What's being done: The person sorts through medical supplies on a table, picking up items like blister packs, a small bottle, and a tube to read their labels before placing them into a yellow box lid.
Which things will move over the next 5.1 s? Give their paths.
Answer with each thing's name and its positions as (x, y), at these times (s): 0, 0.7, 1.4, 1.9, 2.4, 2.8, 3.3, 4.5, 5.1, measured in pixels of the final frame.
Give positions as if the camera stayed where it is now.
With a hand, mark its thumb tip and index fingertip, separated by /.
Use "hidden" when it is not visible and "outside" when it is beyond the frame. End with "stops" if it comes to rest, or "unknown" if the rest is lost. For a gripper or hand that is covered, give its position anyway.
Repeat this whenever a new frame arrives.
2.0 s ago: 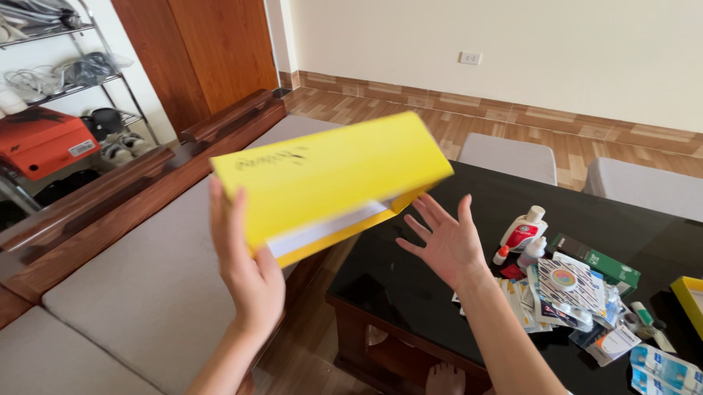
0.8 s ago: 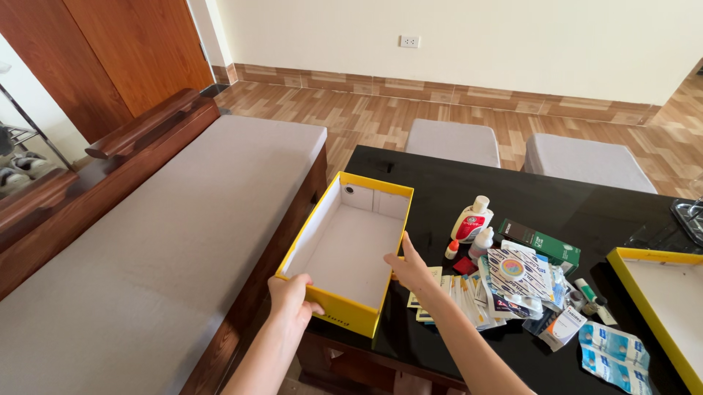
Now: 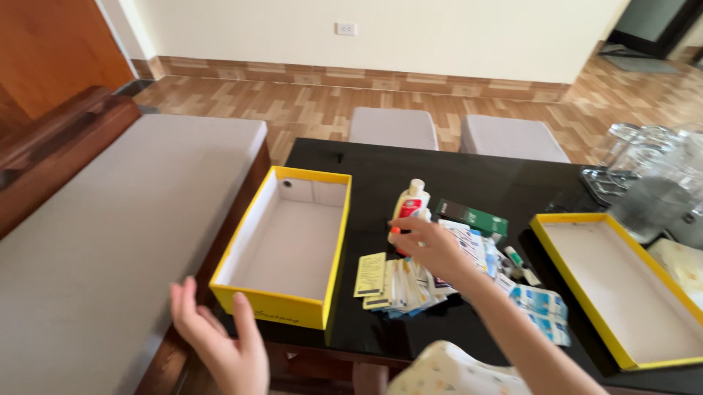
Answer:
shallow yellow box lid: (621, 287) (621, 287) (621, 287) (621, 287) (621, 287) (621, 287) (621, 287) (686, 284) (662, 298)
blue and silver Pacegan blister pack: (540, 313) (540, 313) (540, 313) (540, 313) (540, 313) (578, 303) (597, 288) (565, 191) (553, 174)
left hand: (242, 298)/(187, 283) (427, 248)/(434, 245) (417, 282)/(388, 260) (436, 298)/(410, 268) (482, 294)/(467, 278) (498, 282)/(485, 277) (515, 279)/(502, 272) (514, 226)/(516, 227) (505, 233)/(504, 234)
right hand: (394, 241)/(394, 225) (482, 302)/(495, 279) (498, 336)/(532, 286) (499, 328)/(527, 285) (501, 330)/(533, 290) (535, 350)/(567, 314) (588, 343)/(592, 318) (650, 346)/(662, 332) (624, 354)/(624, 332)

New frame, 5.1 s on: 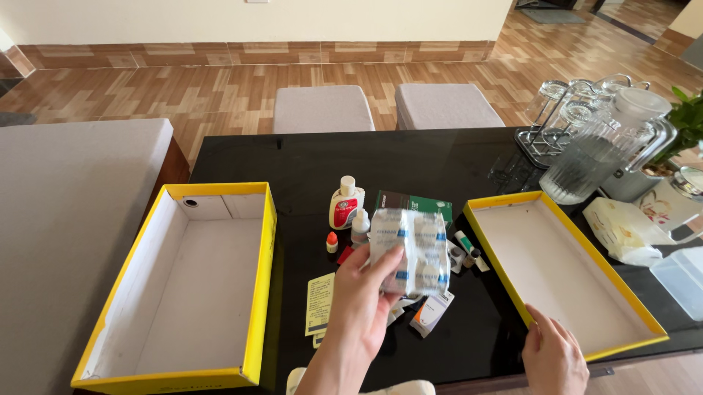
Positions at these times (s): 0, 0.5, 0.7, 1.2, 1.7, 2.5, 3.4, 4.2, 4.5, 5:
blue and silver Pacegan blister pack: (409, 252) (409, 264) (409, 264) (410, 279) (413, 289) (412, 286) (430, 286) stops
left hand: (398, 248)/(400, 244) (399, 259)/(399, 254) (400, 259)/(398, 256) (396, 261)/(397, 262) (402, 273)/(400, 265) (385, 256)/(396, 268) (390, 252)/(410, 268) stops
right hand: (534, 327)/(530, 304) (465, 261)/(442, 246) (452, 261)/(439, 253) (452, 271)/(439, 261) (452, 276)/(439, 259) (458, 277)/(447, 259) (484, 276)/(468, 252) stops

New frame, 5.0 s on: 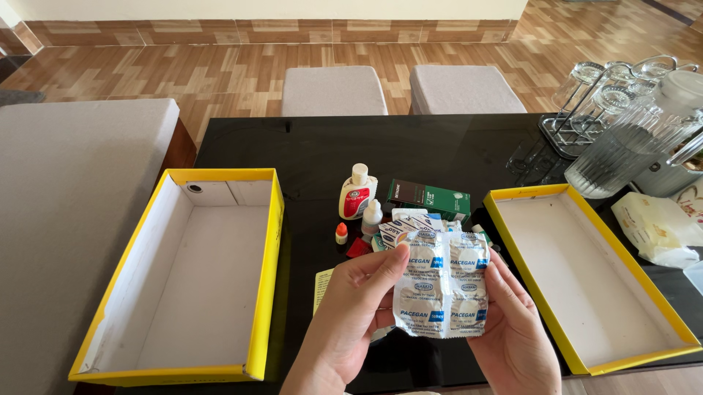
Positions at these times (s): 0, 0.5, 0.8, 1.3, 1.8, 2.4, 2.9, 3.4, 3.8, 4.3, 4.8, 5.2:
blue and silver Pacegan blister pack: (440, 283) (441, 285) (439, 282) (427, 265) (449, 246) (441, 249) (428, 248) (428, 246) (446, 271) (453, 279) (453, 276) (467, 267)
left hand: (401, 248)/(423, 267) (401, 249)/(423, 266) (400, 247)/(420, 264) (386, 242)/(410, 252) (426, 261)/(420, 233) (406, 239)/(416, 246) (386, 234)/(399, 228) (384, 235)/(398, 229) (410, 251)/(416, 241) (412, 256)/(423, 250) (413, 255)/(422, 249) (441, 291)/(448, 292)
right hand: (498, 272)/(481, 247) (497, 271)/(480, 247) (497, 270)/(481, 248) (413, 328)/(453, 250) (460, 278)/(467, 251) (493, 271)/(468, 259) (487, 277)/(469, 267) (489, 283)/(471, 268) (511, 258)/(490, 242) (504, 261)/(497, 239) (507, 260)/(497, 242) (521, 255)/(515, 237)

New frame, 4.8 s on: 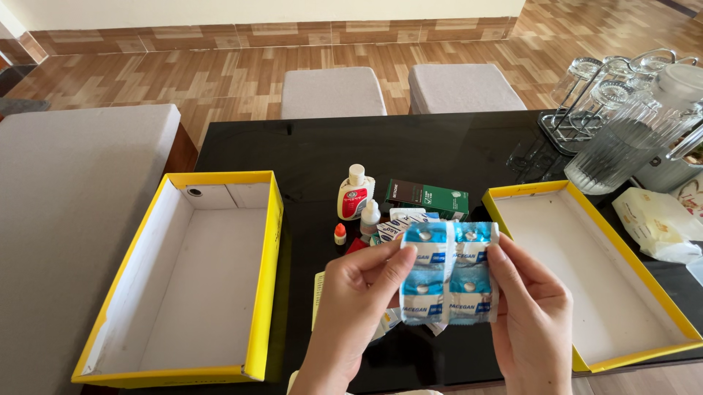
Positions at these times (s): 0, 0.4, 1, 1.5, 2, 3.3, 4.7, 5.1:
blue and silver Pacegan blister pack: (448, 273) (462, 264) (463, 264) (439, 240) (431, 229) (435, 238) (448, 259) (453, 254)
left hand: (406, 253)/(416, 247) (434, 288)/(443, 290) (432, 287)/(443, 293) (391, 235)/(423, 240) (395, 245)/(411, 230) (391, 245)/(401, 228) (402, 263)/(409, 244) (405, 262)/(407, 240)
right hand: (502, 256)/(492, 238) (515, 251)/(510, 234) (516, 250)/(508, 235) (439, 284)/(435, 275) (481, 286)/(468, 264) (487, 289)/(475, 280) (512, 241)/(505, 225) (519, 232)/(507, 217)

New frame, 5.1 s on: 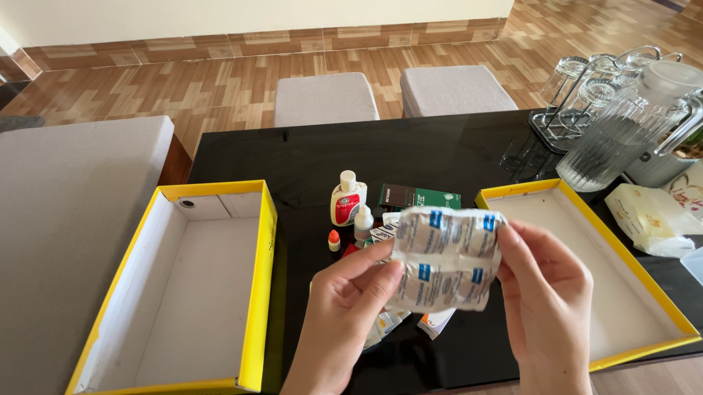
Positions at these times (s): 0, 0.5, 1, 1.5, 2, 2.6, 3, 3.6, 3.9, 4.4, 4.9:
blue and silver Pacegan blister pack: (445, 259) (423, 223) (421, 226) (425, 231) (436, 233) (438, 235) (427, 257) (430, 266) (428, 267) stops
left hand: (396, 269)/(399, 246) (374, 246)/(371, 220) (382, 247)/(382, 222) (383, 246)/(387, 226) (390, 254)/(396, 231) (394, 258)/(398, 231) (389, 260)/(390, 247) (410, 273)/(409, 255) (407, 275)/(406, 255) (400, 263)/(403, 250) (394, 264)/(402, 257)
right hand: (510, 235)/(498, 220) (453, 241)/(448, 213) (443, 237)/(435, 227) (446, 240)/(436, 227) (455, 243)/(444, 228) (454, 243)/(443, 231) (454, 264)/(438, 253) (454, 274)/(443, 264) (454, 275)/(444, 263) (463, 271)/(445, 260) (455, 279)/(444, 269)

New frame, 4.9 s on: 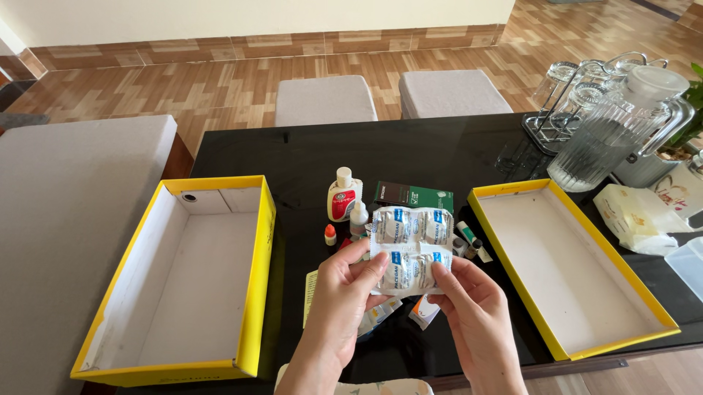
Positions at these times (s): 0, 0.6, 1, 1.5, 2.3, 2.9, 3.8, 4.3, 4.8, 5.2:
blue and silver Pacegan blister pack: (411, 251) (408, 257) (407, 257) (493, 250) (558, 287) (568, 292) stops
small glass bottle with black cap: (482, 252) (482, 252) (482, 252) (482, 252) (482, 252) (486, 247) (466, 261) (476, 277) (470, 270) (477, 282)
left hand: (385, 253)/(392, 247) (385, 260)/(393, 254) (391, 266)/(393, 250) (402, 270)/(402, 251) (391, 262)/(397, 252) (391, 264)/(394, 256) (453, 281)/(448, 260) (475, 309)/(473, 269) (466, 305)/(462, 260) (480, 328)/(469, 295)
right hand: (443, 269)/(433, 260) (439, 270)/(429, 268) (427, 274)/(422, 266) (509, 264)/(499, 264) (566, 289)/(594, 278) (477, 249)/(480, 234) (496, 251)/(475, 248) (502, 263)/(471, 249) (505, 248)/(477, 247) (513, 250)/(470, 262)

